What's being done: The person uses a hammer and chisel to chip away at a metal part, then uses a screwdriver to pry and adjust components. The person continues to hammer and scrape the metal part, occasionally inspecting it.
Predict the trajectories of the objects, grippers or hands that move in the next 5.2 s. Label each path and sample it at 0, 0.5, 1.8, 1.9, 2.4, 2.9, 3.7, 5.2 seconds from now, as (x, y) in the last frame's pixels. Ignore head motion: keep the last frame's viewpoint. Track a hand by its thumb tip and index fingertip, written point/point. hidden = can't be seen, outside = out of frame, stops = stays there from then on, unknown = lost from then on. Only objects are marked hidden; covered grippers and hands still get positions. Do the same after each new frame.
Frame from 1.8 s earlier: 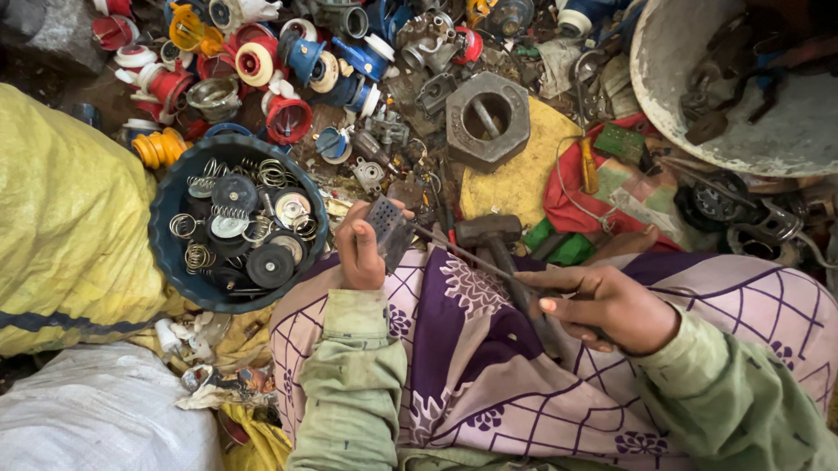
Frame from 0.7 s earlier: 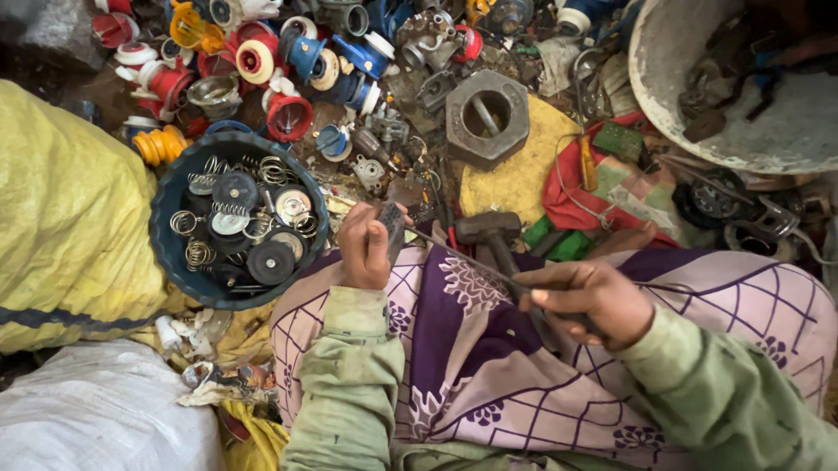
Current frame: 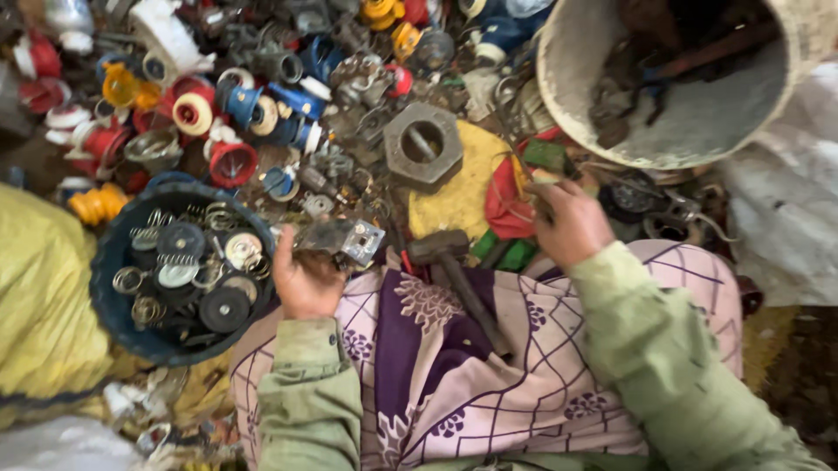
dark flat metal part with perforated end: (340, 241) (405, 250) (390, 156) (390, 155) (383, 146) (391, 138) (391, 138) (401, 122)
short heavy hammer: (457, 277) (457, 277) (460, 242) (471, 225) (415, 153) (432, 107) (434, 86) (459, 225)
left hand: (285, 233)/(314, 220) (379, 249)/(399, 250) (363, 189)/(369, 176) (359, 189)/(370, 177) (331, 190)/(364, 175) (336, 193)/(368, 186) (338, 195)/(373, 184) (388, 169)/(398, 141)
right hand: (534, 209)/(527, 180) (445, 244)/(448, 218) (462, 261)/(448, 252) (470, 249)/(466, 231) (429, 196)/(432, 151) (439, 161)/(449, 134) (433, 148)/(453, 126) (452, 262)/(460, 234)

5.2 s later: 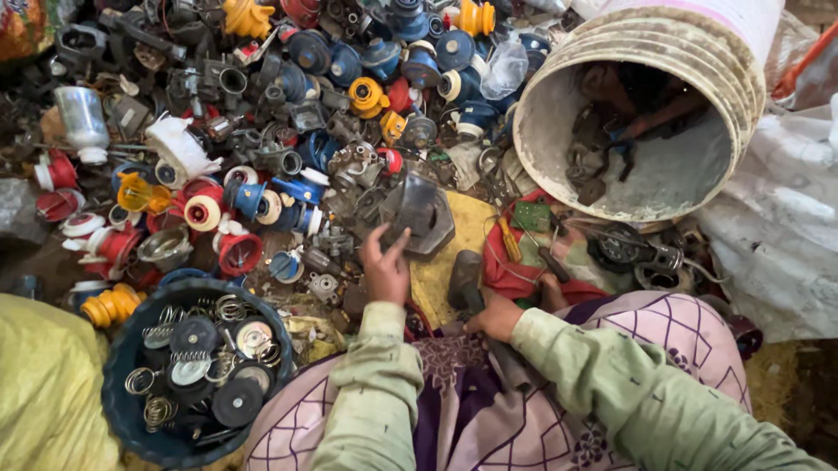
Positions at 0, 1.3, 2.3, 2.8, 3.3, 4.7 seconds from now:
dark flat metal part with perforated end: (411, 212) (393, 206) (387, 201) (409, 215) (413, 208) (417, 216)
left hand: (400, 248)/(407, 224) (382, 230)/(384, 221) (377, 234)/(378, 215) (389, 239)/(384, 224) (418, 237)/(395, 214) (420, 249)/(394, 214)

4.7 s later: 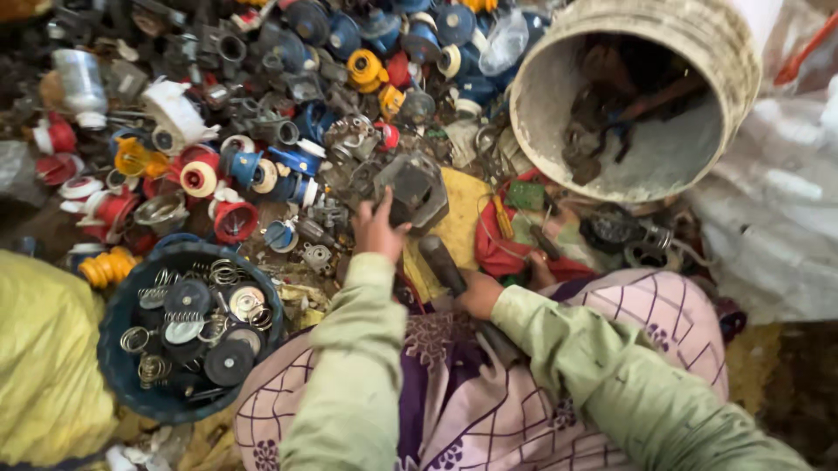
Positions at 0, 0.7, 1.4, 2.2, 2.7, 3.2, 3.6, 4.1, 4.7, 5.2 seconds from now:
short heavy hammer: (448, 271) (477, 100) (503, 61) (482, 81) (429, 189) (496, 77) (426, 197) (434, 125) (536, 13) (435, 191)
left hand: (411, 223)/(386, 187) (341, 289)/(348, 285) (344, 290)/(352, 289) (353, 290)/(361, 289) (348, 287)/(356, 286) (348, 285)/(357, 285) (352, 292)/(360, 291) (355, 284)/(364, 285) (355, 288)/(364, 288) (355, 291)/(365, 293)
right hand: (452, 302)/(452, 279) (450, 176)/(462, 165) (485, 131)/(482, 156) (472, 145)/(470, 174) (434, 211)/(451, 238) (472, 148)/(474, 150) (442, 220)/(456, 241) (428, 163)/(443, 154) (516, 113)/(495, 140) (446, 225)/(465, 250)

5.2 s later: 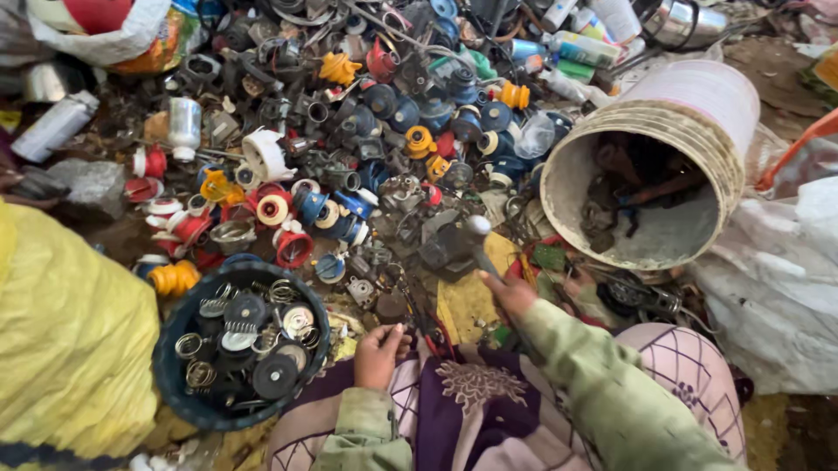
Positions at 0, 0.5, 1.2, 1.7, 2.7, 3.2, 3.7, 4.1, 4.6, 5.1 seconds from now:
short heavy hammer: (477, 246) (502, 339) stops
left hand: (398, 327)/(405, 331) (399, 322)/(396, 315) (429, 255)/(428, 275) (447, 267)/(398, 252) (465, 271)/(433, 254) (421, 265)/(430, 257) (424, 263)/(432, 253) (434, 274)/(419, 253) (382, 86)/(338, 21) unknown
right hand: (482, 278)/(495, 302) (557, 247)/(512, 256) (522, 234)/(518, 230) (494, 241)/(503, 236) (464, 224)/(469, 220) (421, 272)/(432, 248) (432, 277)/(436, 257) (431, 275)/(435, 260) (465, 265)/(460, 244) (495, 287)/(495, 274)

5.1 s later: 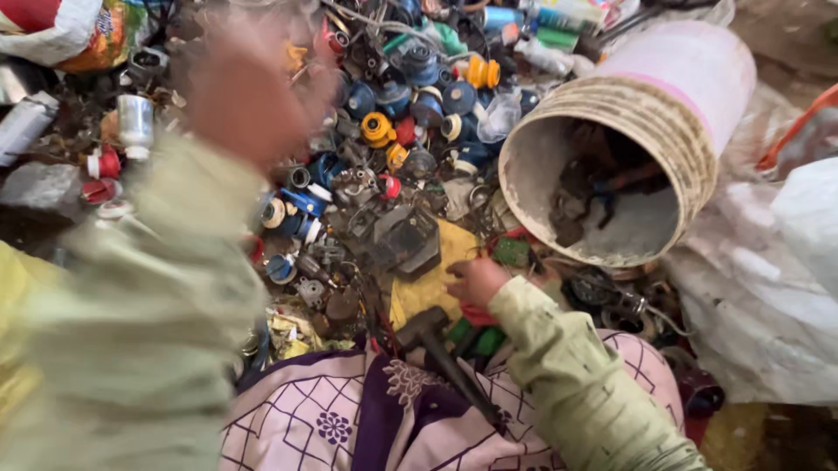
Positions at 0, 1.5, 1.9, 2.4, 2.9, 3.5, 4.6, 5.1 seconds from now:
short heavy hammer: (443, 356) (443, 356) (443, 356) (443, 356) (443, 356) (443, 356) (443, 356) (431, 340)
right hand: (450, 289)/(454, 273) (428, 276)/(430, 249) (428, 280)/(431, 250) (435, 278)/(435, 251) (434, 283)/(437, 250) (425, 232)/(432, 221) (407, 240)/(423, 221) (437, 353)/(446, 341)

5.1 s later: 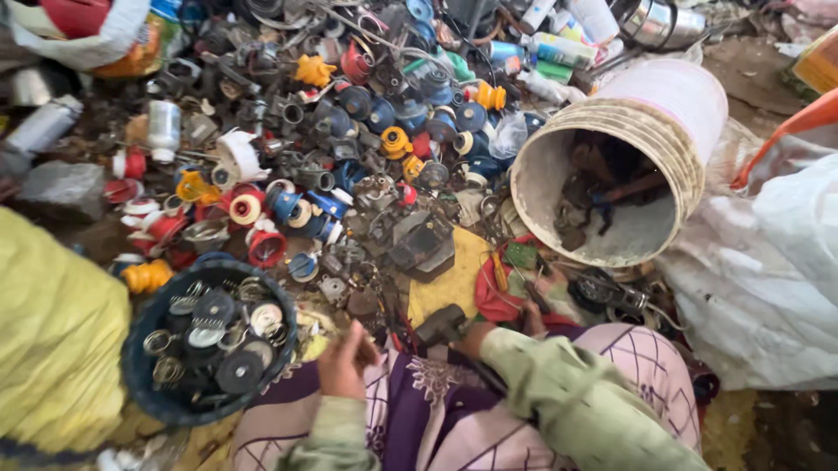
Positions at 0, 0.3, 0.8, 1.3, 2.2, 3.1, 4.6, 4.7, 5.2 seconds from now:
short heavy hammer: (452, 334) (446, 346) (478, 238) (428, 245) (425, 245) (432, 236) (433, 207) (412, 245) (454, 321)
left hand: (351, 321)/(359, 330) (370, 328)/(372, 337) (390, 331)/(386, 342) (386, 321)/(383, 330) (390, 321)/(387, 334) (390, 323)/(387, 334) (393, 322)/(392, 335) (391, 321)/(390, 334) (274, 329)/(315, 287)
right hand: (453, 351)/(460, 340) (419, 338)/(420, 354) (480, 303)/(491, 262) (429, 273)/(447, 275) (422, 275)/(440, 286) (438, 262)/(447, 287) (441, 236)/(454, 233) (425, 271)/(443, 269) (451, 354)/(468, 348)

